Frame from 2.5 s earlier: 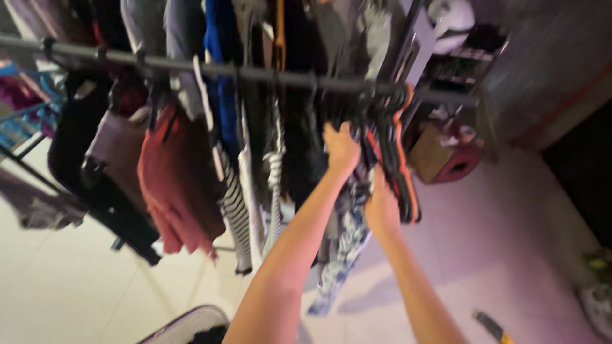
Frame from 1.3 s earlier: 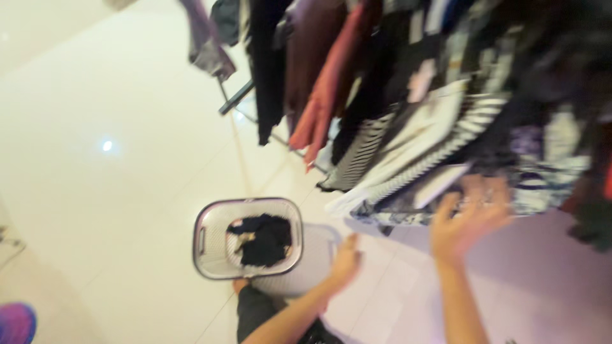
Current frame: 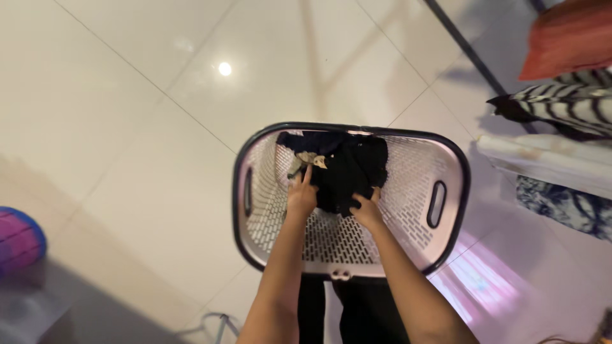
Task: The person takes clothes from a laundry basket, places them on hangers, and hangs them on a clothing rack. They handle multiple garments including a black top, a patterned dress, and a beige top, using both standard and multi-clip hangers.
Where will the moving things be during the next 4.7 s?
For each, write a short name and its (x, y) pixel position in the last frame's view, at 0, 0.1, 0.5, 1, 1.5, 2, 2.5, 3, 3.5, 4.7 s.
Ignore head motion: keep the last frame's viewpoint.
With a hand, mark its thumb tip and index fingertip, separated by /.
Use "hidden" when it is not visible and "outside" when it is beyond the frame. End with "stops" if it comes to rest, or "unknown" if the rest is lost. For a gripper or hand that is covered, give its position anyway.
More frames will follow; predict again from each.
beige underwear: (308, 161) (308, 158) (308, 166) (345, 221) (329, 233) (349, 167) (431, 165) (436, 123) (382, 193) outside
left hand: (316, 191)/(317, 190) (321, 181)/(321, 180) (320, 179)/(314, 172) (364, 329)/(372, 328) (261, 227)/(294, 218) (296, 226)/(335, 203) (357, 245)/(419, 179) (366, 218)/(361, 143) unknown
right hand: (351, 207)/(356, 193) (348, 202)/(361, 184) (358, 200)/(376, 184) (357, 235)/(344, 226) (391, 281)/(368, 265) (414, 311)/(428, 242) (583, 310)/(511, 234) (611, 148)/(603, 94) outside unknown

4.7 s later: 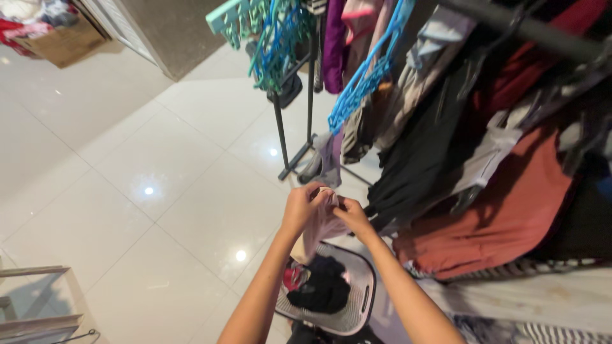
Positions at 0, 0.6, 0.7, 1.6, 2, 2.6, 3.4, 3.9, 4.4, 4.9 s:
beige underwear: (320, 222) (367, 192) (367, 177) (361, 145) (366, 136) (362, 141) (355, 166) (360, 154) stops
blue multi-clip hanger: (368, 76) (368, 76) (368, 76) (359, 65) (367, 62) (362, 65) (366, 127) stops
left hand: (328, 192)/(325, 190) (365, 145)/(346, 128) (373, 124)/(345, 101) (366, 84)/(355, 68) (374, 87)/(367, 75) (366, 97)/(357, 81) (363, 135)/(348, 124) (332, 232)/(330, 225) (306, 290)/(306, 287) (316, 289)/(315, 288)
right hand: (331, 210)/(326, 201) (368, 160)/(364, 158) (368, 149)/(367, 146) (361, 118)/(359, 114) (365, 114)/(361, 114) (370, 116)/(365, 110) (366, 139)/(369, 133) (366, 231)/(364, 228) (345, 287)/(341, 285) (345, 302)/(340, 301)

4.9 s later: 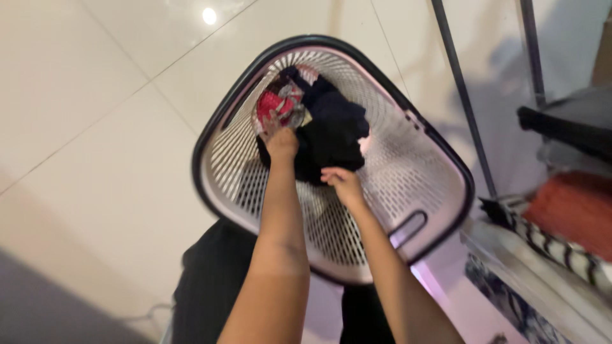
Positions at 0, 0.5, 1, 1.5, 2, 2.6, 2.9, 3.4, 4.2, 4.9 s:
red and gray lace bra: (278, 105) (273, 104) outside hidden hidden hidden hidden hidden hidden hidden
left hand: (291, 132)/(289, 127) (289, 118)/(288, 125) outside outside unknown
right hand: (330, 176)/(324, 170) (330, 176)/(323, 171) (421, 205)/(360, 195) outside unknown

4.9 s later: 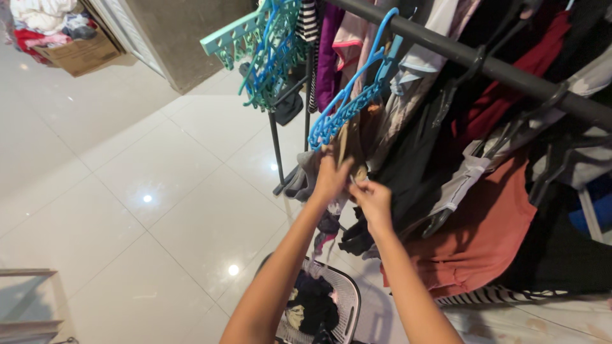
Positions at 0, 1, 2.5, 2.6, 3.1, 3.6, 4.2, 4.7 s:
red and gray lace bra: (328, 225) (332, 209) (330, 195) (327, 198) (315, 210) stops
black top: (318, 313) (318, 313) (318, 313) (318, 313) (318, 313) (318, 313) (323, 317) (301, 329)
blue multi-clip hanger: (349, 105) (354, 100) (373, 102) stops
left hand: (348, 158)/(332, 144) (357, 124)/(348, 114) (339, 174)/(333, 165) (338, 186)/(329, 174) (313, 261)/(310, 251) (297, 307)/(297, 302) (298, 308)/(299, 301) (286, 308)/(290, 309)
right hand: (351, 188)/(351, 186) (356, 155)/(355, 157) (355, 171)/(355, 157) (351, 186)/(350, 172) (337, 288)/(333, 281) (340, 321)/(337, 313) (327, 327)/(333, 318) (314, 343)/(312, 339)

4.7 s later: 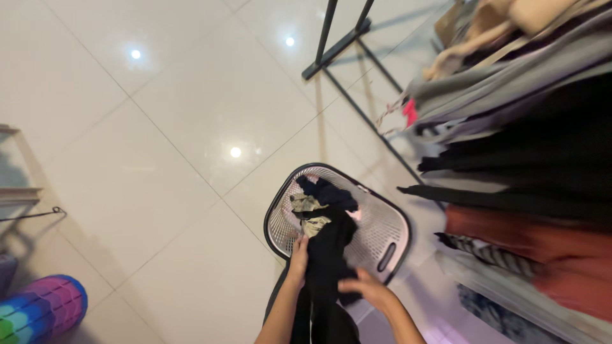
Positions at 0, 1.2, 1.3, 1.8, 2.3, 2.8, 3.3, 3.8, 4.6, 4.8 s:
black top: (327, 268) outside outside outside outside hidden outside outside outside outside
left hand: (306, 235)/(308, 234) outside unknown
right hand: (342, 287)/(337, 279) outside outside outside outside outside outside outside outside outside

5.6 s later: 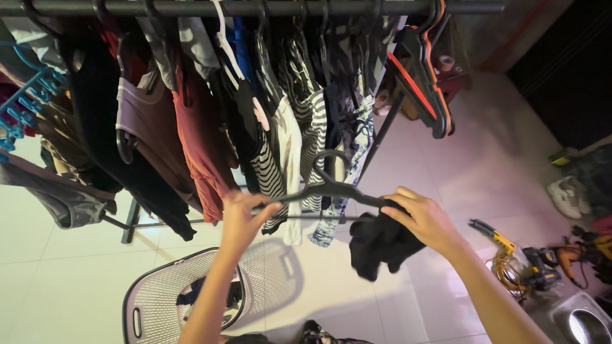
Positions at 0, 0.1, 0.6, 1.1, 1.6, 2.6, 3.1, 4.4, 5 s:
black top: (382, 242) (381, 237) (389, 240) (372, 250) (366, 238) (370, 163) (376, 96) (380, 127) (367, 197)
black plastic hanger: (327, 195) (328, 185) (331, 186) (390, 214) (409, 198) (365, 50) (364, 46) hidden hidden
black plastic hanger: hidden hidden hidden hidden hidden (412, 84) (399, 88) (432, 233) (237, 315)
left hand: (275, 206)/(264, 195) (285, 206)/(251, 193) (359, 261)/(347, 250) (296, 237)/(277, 230) (309, 243)/(311, 230) (397, 99)/(378, 81) (395, 120)/(376, 105) (375, 182)/(370, 161) (222, 319)/(216, 313)
right hand: (386, 210)/(385, 199) (387, 207)/(387, 196) (406, 208)/(405, 195) (445, 236)/(448, 230) (438, 214)/(441, 215) (401, 120)/(415, 116) (403, 122)/(416, 118) (457, 264)/(455, 265) (299, 294)/(305, 301)

